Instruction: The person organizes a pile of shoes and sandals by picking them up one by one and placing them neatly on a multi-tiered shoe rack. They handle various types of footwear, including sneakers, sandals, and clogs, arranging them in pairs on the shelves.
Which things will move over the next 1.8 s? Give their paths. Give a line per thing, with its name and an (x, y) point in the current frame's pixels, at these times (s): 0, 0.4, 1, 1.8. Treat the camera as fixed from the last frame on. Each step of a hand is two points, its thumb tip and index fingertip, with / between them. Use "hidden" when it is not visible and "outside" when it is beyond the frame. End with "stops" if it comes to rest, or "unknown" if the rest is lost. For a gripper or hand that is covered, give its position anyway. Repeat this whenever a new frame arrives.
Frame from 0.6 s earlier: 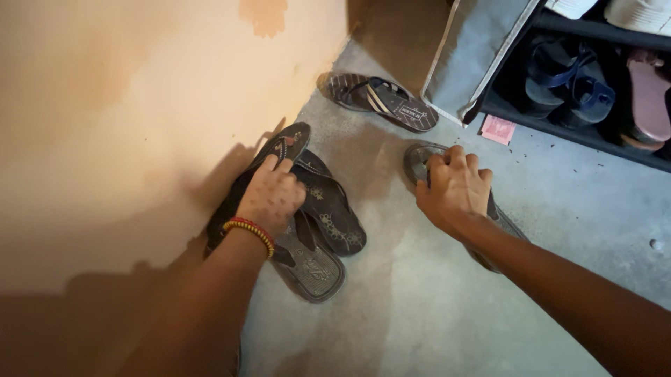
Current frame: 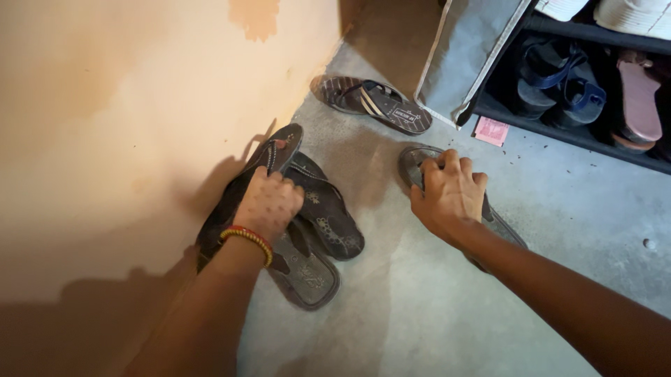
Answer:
grey flip-flop: (295, 260) (304, 268) (372, 197) (396, 211)
left hand: (285, 204)/(289, 199) (310, 192)/(304, 194) (401, 159)/(401, 155) (414, 178)/(405, 177)
right hand: (416, 189)/(426, 170) (419, 190)/(426, 172) (437, 187)/(441, 164) (459, 188)/(464, 183)

